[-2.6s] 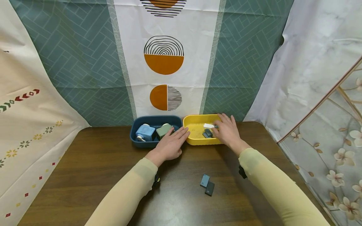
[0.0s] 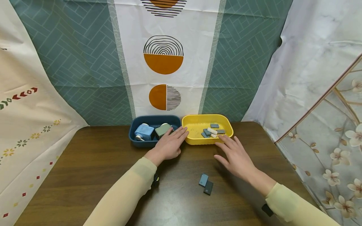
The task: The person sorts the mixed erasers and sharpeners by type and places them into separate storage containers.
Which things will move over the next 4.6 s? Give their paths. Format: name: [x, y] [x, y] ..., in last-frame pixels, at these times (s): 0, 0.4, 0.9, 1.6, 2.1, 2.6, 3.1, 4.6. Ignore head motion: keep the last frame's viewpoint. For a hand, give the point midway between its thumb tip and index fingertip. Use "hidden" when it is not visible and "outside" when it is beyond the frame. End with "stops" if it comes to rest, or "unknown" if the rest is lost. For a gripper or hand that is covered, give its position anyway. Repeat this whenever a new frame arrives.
right hand: [214, 151] [215, 158] [214, 165] [212, 179] [212, 187] [211, 190] [210, 192] [214, 187]

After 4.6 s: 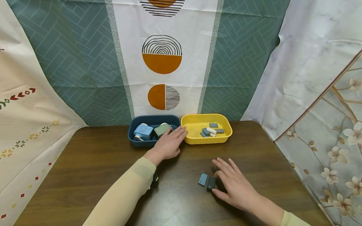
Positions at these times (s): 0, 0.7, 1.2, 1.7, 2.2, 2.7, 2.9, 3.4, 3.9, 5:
black eraser: [211, 183] [216, 169] [217, 156] [217, 148] [215, 140] [213, 134] [213, 131] [211, 127] [212, 125] [213, 123]
right hand: [213, 186] [218, 172] [220, 159] [220, 151] [218, 145] [216, 138] [215, 136] [214, 132] [214, 128] [215, 125]

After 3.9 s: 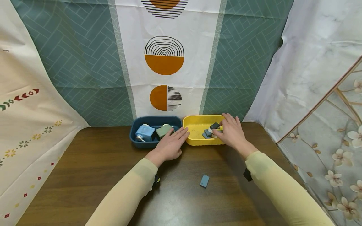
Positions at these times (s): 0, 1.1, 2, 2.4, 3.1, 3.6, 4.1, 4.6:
right hand: [216, 129] [217, 127] [218, 126] [217, 127] [214, 131] [211, 135] [210, 142] [209, 150]

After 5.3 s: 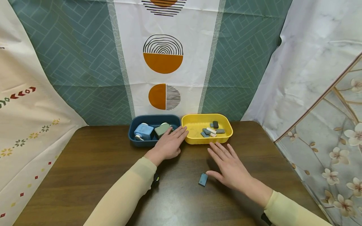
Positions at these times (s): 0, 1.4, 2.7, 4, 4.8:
blue eraser: [203, 180] [203, 180] [203, 179] [210, 147] [212, 131]
right hand: [206, 162] [204, 179] [202, 181] [210, 150] [212, 133]

